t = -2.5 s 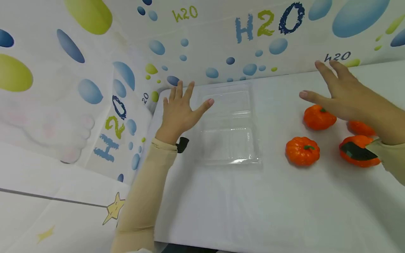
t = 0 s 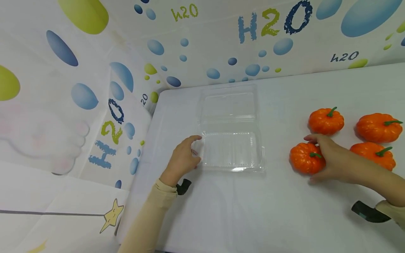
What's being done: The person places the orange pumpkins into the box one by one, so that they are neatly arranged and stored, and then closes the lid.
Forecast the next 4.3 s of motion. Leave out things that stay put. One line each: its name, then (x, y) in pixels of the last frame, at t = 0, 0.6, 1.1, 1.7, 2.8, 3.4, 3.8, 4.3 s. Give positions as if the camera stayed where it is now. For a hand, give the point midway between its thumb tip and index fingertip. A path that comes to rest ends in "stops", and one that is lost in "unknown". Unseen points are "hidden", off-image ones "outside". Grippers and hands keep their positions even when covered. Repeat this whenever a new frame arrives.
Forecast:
small orange pumpkin: (308, 158) (302, 154) (281, 142) (245, 128) (213, 133) (214, 138) stops
right hand: (300, 158) (297, 154) (282, 138) (250, 125) (217, 129) (216, 134) stops

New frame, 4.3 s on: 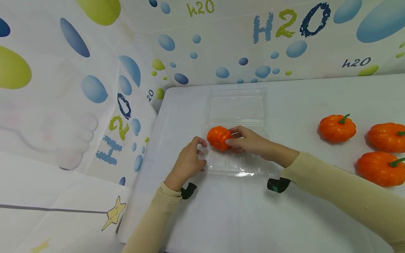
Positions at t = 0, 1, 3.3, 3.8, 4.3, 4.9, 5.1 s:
small orange pumpkin: (382, 169) (382, 169) (382, 169) (375, 168) (370, 168) (340, 164) (328, 162)
right hand: (222, 137) (245, 138) unknown

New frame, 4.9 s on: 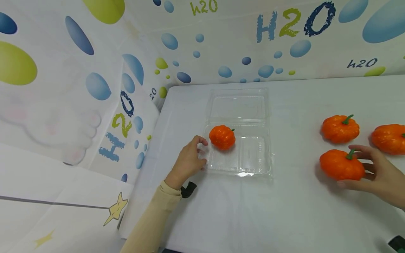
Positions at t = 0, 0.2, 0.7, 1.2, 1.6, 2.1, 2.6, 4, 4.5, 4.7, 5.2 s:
small orange pumpkin: (342, 166) (330, 164) (307, 166) (282, 156) (265, 141) (258, 127) (254, 134) (251, 140) stops
right hand: (339, 162) (330, 162) (307, 161) (287, 151) (271, 138) (266, 123) (258, 128) (252, 135) (258, 130) (266, 129) (305, 117)

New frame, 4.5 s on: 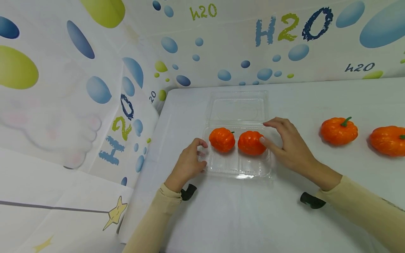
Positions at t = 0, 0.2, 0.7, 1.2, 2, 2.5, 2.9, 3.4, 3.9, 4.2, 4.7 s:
small orange pumpkin: (339, 131) (339, 131) (339, 131) (339, 131) (339, 131) (339, 131) (339, 132) (330, 134) (309, 135) (290, 140) (264, 154)
right hand: (258, 132) (266, 131) (304, 120) (330, 117) (336, 127) (335, 130) (336, 131) (323, 134) (306, 133) (291, 139) (266, 153)

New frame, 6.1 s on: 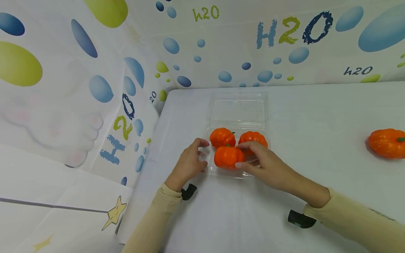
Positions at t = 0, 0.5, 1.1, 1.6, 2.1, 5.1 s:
small orange pumpkin: (230, 158) (226, 161) (224, 162) (223, 163) (223, 159) (223, 159)
right hand: (231, 157) (227, 162) (226, 162) (225, 162) (229, 164) unknown

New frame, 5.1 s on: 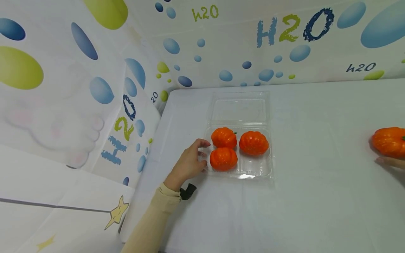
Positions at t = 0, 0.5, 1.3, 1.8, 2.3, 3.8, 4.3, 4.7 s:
small orange pumpkin: hidden hidden (345, 144) (319, 150) (296, 161) (261, 154) (256, 160) (255, 160)

